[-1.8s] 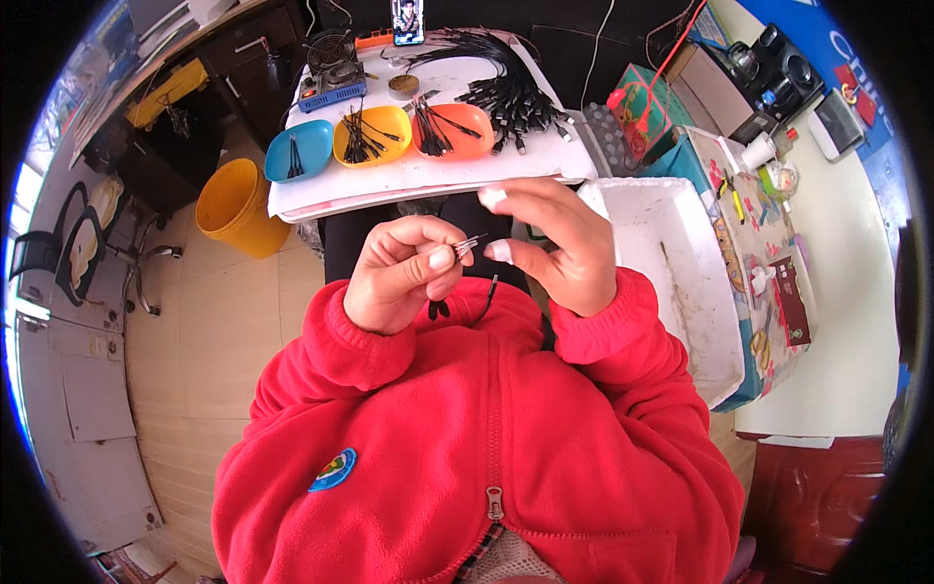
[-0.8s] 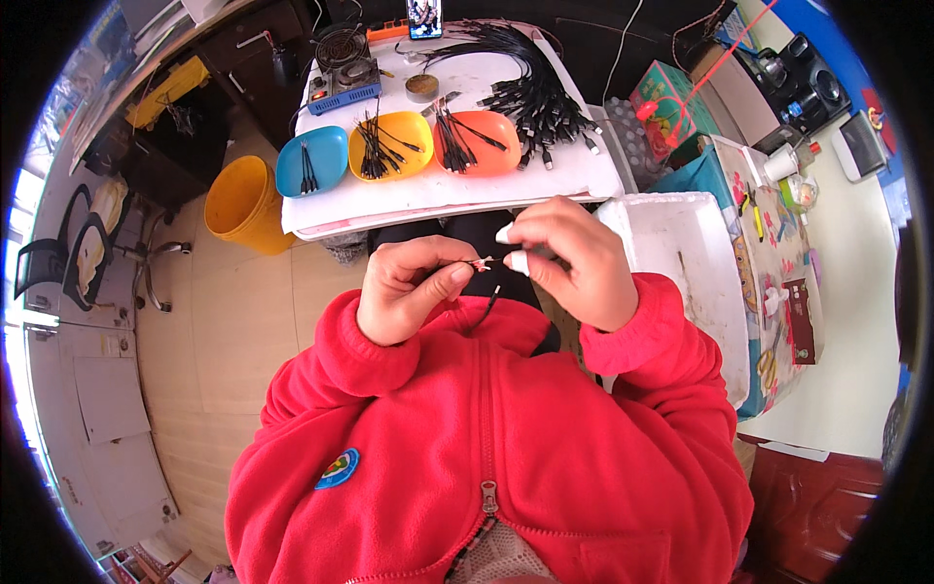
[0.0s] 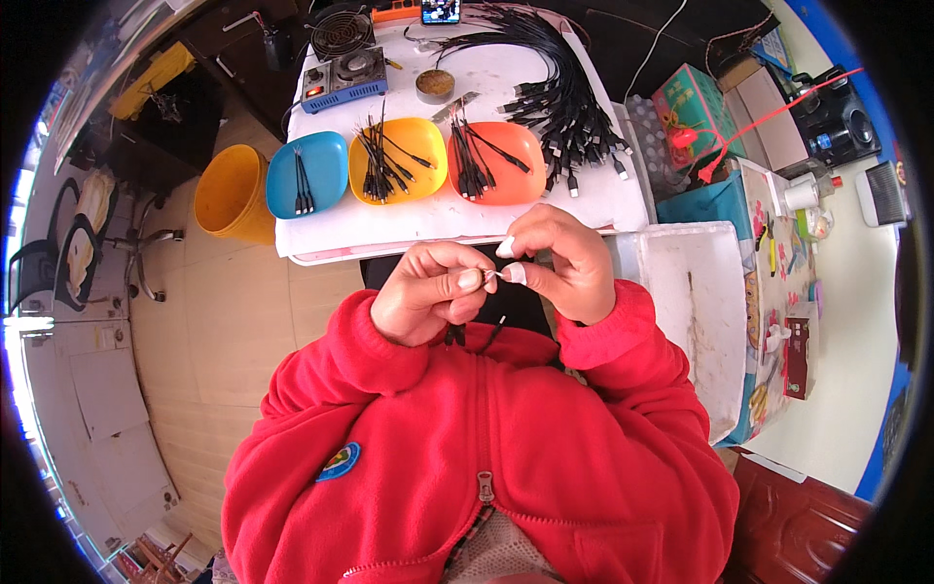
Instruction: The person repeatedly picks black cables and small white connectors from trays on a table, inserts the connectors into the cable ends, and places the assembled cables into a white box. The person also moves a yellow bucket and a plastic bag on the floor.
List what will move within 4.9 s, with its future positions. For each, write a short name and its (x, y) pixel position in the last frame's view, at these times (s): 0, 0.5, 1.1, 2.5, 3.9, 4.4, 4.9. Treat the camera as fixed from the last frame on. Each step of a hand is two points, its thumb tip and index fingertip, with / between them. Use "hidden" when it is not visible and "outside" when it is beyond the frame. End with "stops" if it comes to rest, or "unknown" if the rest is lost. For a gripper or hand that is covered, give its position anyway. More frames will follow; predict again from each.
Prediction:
black multi-head cable bundle: (476, 285) (492, 289) (481, 279) (354, 239) (299, 249) (295, 246) (301, 241)
left hand: (471, 272)/(489, 278) (487, 286)/(504, 284) (470, 283)/(479, 272) (427, 93)/(426, 91) (334, 75)/(334, 73) stops
right hand: (509, 271)/(512, 255) (511, 287)/(516, 278) (506, 286)/(508, 258) (468, 325)/(459, 322) (463, 313)/(452, 311) stops

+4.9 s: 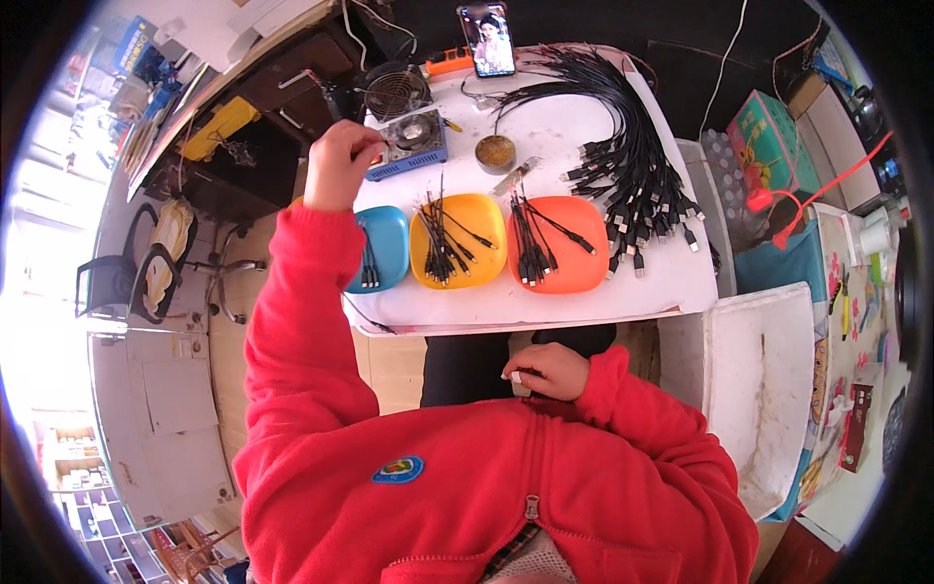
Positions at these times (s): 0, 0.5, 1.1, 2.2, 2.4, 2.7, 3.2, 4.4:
black multi-head cable bundle: (359, 311) (340, 348) (873, 421) hidden hidden hidden hidden hidden
black multi-head cable bundle: hidden hidden hidden (353, 250) (341, 278) (378, 304) (399, 319) (484, 351)
short black connector cable: hidden hidden hidden hidden hidden (453, 192) (446, 240) hidden
left hand: (378, 149)/(378, 141) (343, 356)/(330, 345) (392, 283)/(382, 232) (343, 224)/(337, 223) (321, 247)/(321, 239) (367, 270)/(375, 268) (380, 288)/(392, 279) (473, 344)/(486, 341)
right hand: (516, 380)/(510, 374) (488, 385)/(475, 364) (834, 458)/(831, 441) (531, 252)/(527, 247) (452, 206)/(461, 214) (458, 199)/(465, 208) (450, 252)/(457, 242) (502, 346)/(499, 334)

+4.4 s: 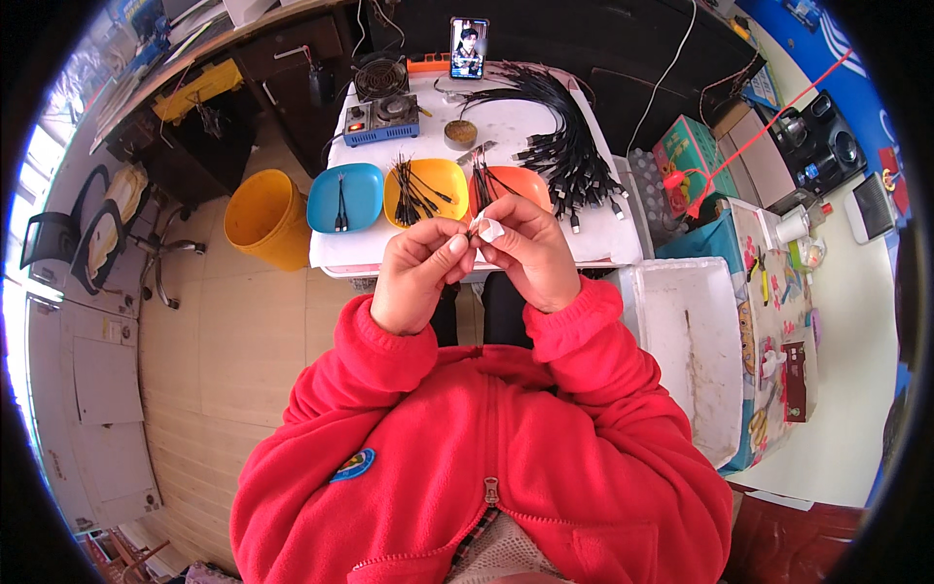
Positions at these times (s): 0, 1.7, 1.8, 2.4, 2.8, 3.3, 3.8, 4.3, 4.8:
black multi-head cable bundle: (470, 239) (466, 250) (466, 250) (491, 257) (499, 273) (491, 255) (487, 255) (476, 257) (466, 243)
left hand: (458, 238)/(469, 235) (458, 217)/(466, 208) (459, 219)/(468, 210) (481, 260)/(494, 261) (491, 279)/(506, 274) (486, 259)/(497, 261) (481, 258)/(493, 260) (471, 261)/(483, 263) (463, 209)/(481, 211)
right hand: (489, 227)/(485, 221) (473, 256)/(484, 251) (472, 260)/(483, 254) (504, 240)/(496, 240) (510, 250)/(494, 246) (574, 137)/(582, 141) (575, 141)/(584, 138) (588, 131)/(596, 131) (513, 304)/(521, 296)

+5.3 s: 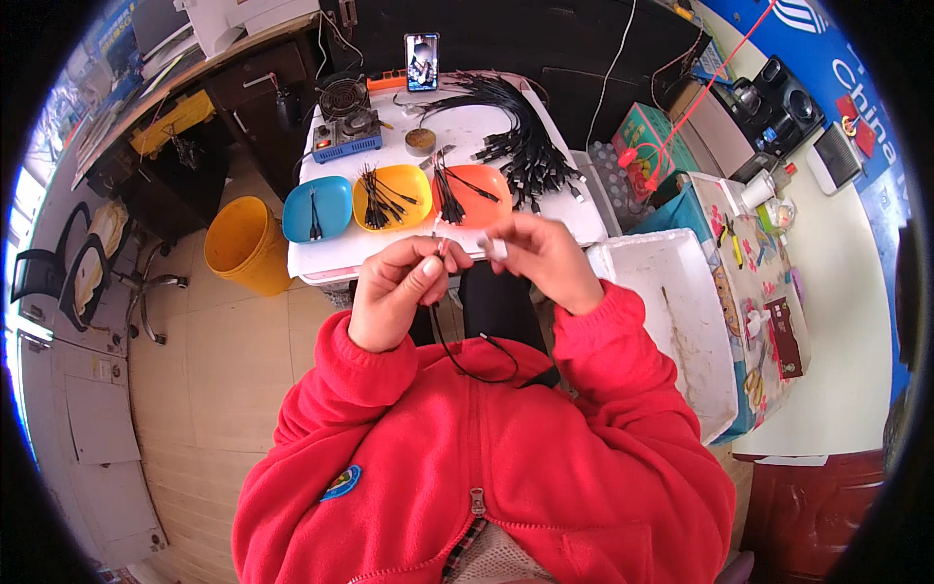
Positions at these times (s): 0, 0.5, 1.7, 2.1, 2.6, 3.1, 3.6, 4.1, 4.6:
black multi-head cable bundle: (436, 277) (426, 271) (445, 264) (449, 263) (453, 264) (455, 264) (453, 273) (453, 282) (459, 269)
left hand: (433, 261)/(448, 263) (418, 248)/(433, 242) (438, 260)/(456, 261) (441, 261)/(458, 260) (444, 264)/(459, 261) (448, 264)/(462, 270) (449, 273)/(459, 279) (440, 285)/(453, 295) (440, 293)/(449, 268)
right hand: (489, 254)/(482, 249) (461, 231)/(455, 223) (461, 257)/(455, 248) (462, 250)/(454, 232) (467, 244)/(449, 233) (460, 242)/(451, 227) (457, 254)/(472, 259) (483, 281)/(466, 260) (471, 275)/(475, 268)

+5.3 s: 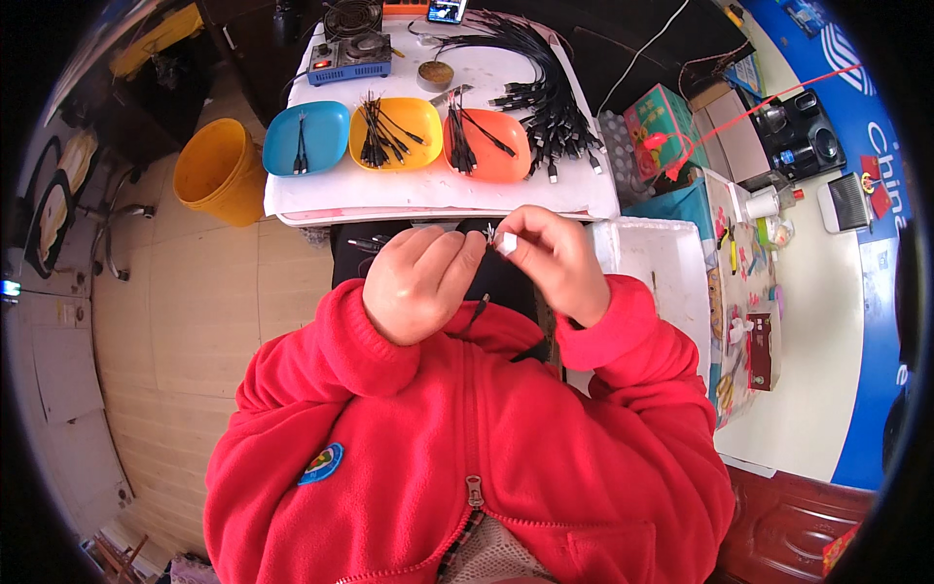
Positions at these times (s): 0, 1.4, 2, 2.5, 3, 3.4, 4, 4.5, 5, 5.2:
black multi-head cable bundle: (486, 241) (480, 249) (476, 268) (456, 261) (462, 266) (468, 267) (474, 273) (468, 271) (428, 118) (381, 163)
left hand: (466, 250)/(477, 236) (461, 261)/(472, 242) (451, 263)/(460, 260) (435, 259)/(450, 255) (448, 263)/(458, 260) (455, 266)/(464, 259) (461, 264)/(477, 261) (454, 278)/(465, 266) (434, 101)/(440, 93) (440, 66)/(438, 64)
right hand: (503, 239)/(499, 241) (493, 254)/(491, 244) (512, 256)/(513, 246) (484, 267)/(483, 239) (487, 260)/(478, 258) (493, 271)/(493, 263) (493, 264)/(501, 255) (500, 254)/(489, 255) (453, 276)/(454, 275) (450, 279)/(451, 278)

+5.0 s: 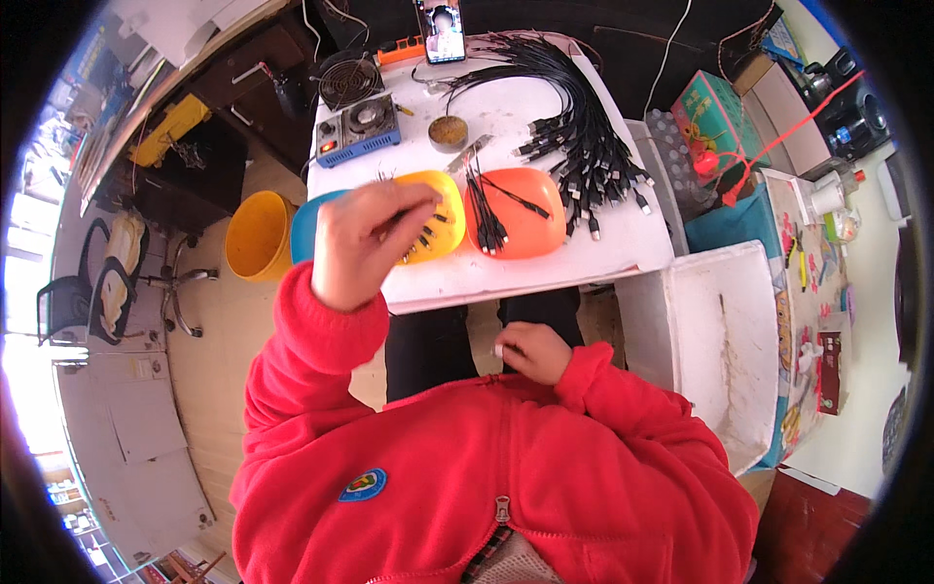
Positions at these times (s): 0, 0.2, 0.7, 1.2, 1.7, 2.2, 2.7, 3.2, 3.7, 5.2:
black multi-head cable bundle: (423, 234) (398, 270) (402, 288) (400, 290) (351, 253) (329, 270) (324, 270) (340, 301) (851, 385) hidden
left hand: (426, 211)/(430, 200) (439, 139)/(437, 135) (445, 138)/(446, 133) (445, 139)/(445, 135) (359, 124)/(357, 116) (348, 124)/(349, 119) (348, 122)/(347, 116) (333, 283)/(334, 266) (465, 350)/(473, 298) (298, 214)/(297, 214)
right hand: (499, 353)/(500, 349) (496, 355)/(498, 350) (502, 356)/(500, 349) (503, 356)/(500, 349) (501, 350)/(501, 346) (501, 350)/(500, 346) (501, 350)/(501, 347) (466, 362)/(449, 329) (805, 406)/(783, 379) (436, 225)/(446, 228)

